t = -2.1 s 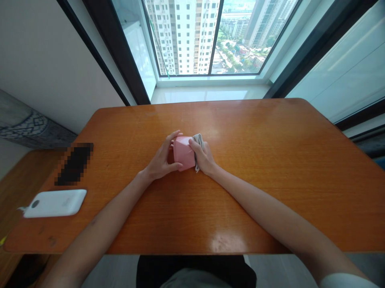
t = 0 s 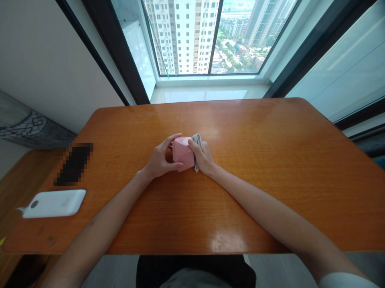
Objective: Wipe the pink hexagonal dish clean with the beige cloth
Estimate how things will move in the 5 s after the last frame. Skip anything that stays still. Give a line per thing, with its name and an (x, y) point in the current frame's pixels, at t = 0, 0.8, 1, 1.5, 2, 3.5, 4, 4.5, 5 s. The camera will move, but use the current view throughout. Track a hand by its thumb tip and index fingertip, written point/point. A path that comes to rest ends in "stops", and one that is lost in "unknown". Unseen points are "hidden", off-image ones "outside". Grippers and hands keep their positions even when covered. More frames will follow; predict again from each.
left hand: (185, 167)/(181, 136) (187, 173)/(181, 135) (187, 170)/(181, 134) (186, 176)/(181, 137) (186, 167)/(181, 136) (183, 164)/(182, 136) (184, 176)/(179, 134) (185, 173)/(181, 136) (186, 173)/(181, 135)

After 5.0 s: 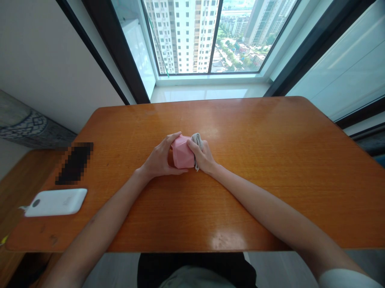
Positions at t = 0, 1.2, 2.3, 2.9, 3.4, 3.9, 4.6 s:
left hand: (187, 171)/(181, 134) (183, 164)/(181, 135) (184, 173)/(181, 139) (186, 174)/(182, 137) (186, 173)/(182, 136) (185, 168)/(181, 135) (183, 172)/(179, 133)

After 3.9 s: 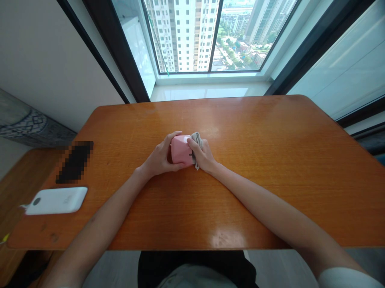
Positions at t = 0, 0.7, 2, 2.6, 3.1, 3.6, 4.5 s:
left hand: (186, 166)/(181, 134) (184, 171)/(179, 131) (186, 169)/(184, 140) (188, 170)/(184, 137) (187, 166)/(182, 136) (186, 175)/(180, 136) (189, 169)/(184, 136)

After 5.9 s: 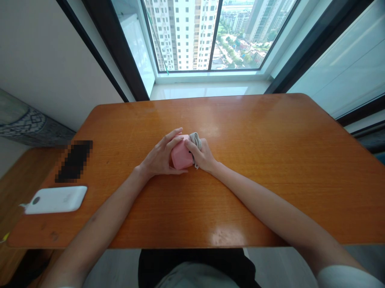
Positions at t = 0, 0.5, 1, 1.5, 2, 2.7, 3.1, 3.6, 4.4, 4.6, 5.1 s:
left hand: (186, 174)/(184, 137) (187, 168)/(182, 134) (182, 160)/(182, 133) (183, 176)/(183, 141) (190, 163)/(184, 134) (184, 172)/(183, 139) (187, 167)/(182, 134) (186, 176)/(182, 134) (186, 163)/(183, 134) (187, 170)/(180, 130) (188, 172)/(183, 134)

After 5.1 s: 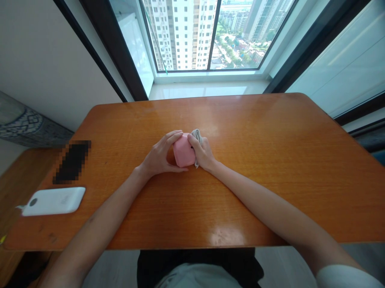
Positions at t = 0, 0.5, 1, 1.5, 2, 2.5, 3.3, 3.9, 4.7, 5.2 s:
left hand: (187, 172)/(182, 134) (182, 165)/(180, 132) (186, 173)/(181, 132) (181, 159)/(182, 134) (183, 174)/(182, 140) (187, 166)/(181, 134) (183, 172)/(183, 141) (184, 166)/(180, 132) (184, 161)/(181, 136) (185, 173)/(182, 138)

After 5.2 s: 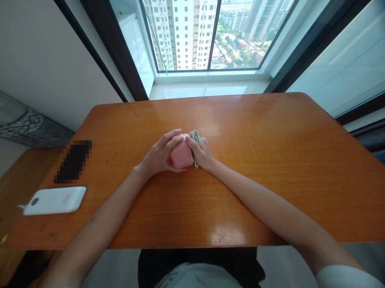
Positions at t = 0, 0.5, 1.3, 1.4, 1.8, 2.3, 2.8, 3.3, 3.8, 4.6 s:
pink hexagonal dish: (182, 151) (181, 150) (182, 149) (180, 150) (183, 150) (178, 151) (173, 157) (172, 145) (172, 149) (176, 146)
beige cloth: (196, 144) (195, 144) (196, 144) (194, 145) (196, 143) (192, 149) (189, 170) (224, 119) (180, 139) (184, 135)
left hand: (185, 172)/(182, 138) (185, 161)/(182, 135) (187, 168)/(182, 134) (185, 164)/(182, 135) (187, 174)/(182, 133) (185, 160)/(185, 136) (168, 148)/(188, 146) (159, 133)/(182, 135) (165, 140)/(179, 138) (181, 150)/(177, 135)
right hand: (185, 136)/(193, 149) (185, 137)/(192, 151) (185, 138)/(193, 151) (183, 140)/(193, 152) (186, 136)/(192, 150) (178, 154)/(192, 160) (177, 176)/(187, 170) (236, 116)/(226, 121) (180, 148)/(176, 128) (181, 143)/(177, 126)

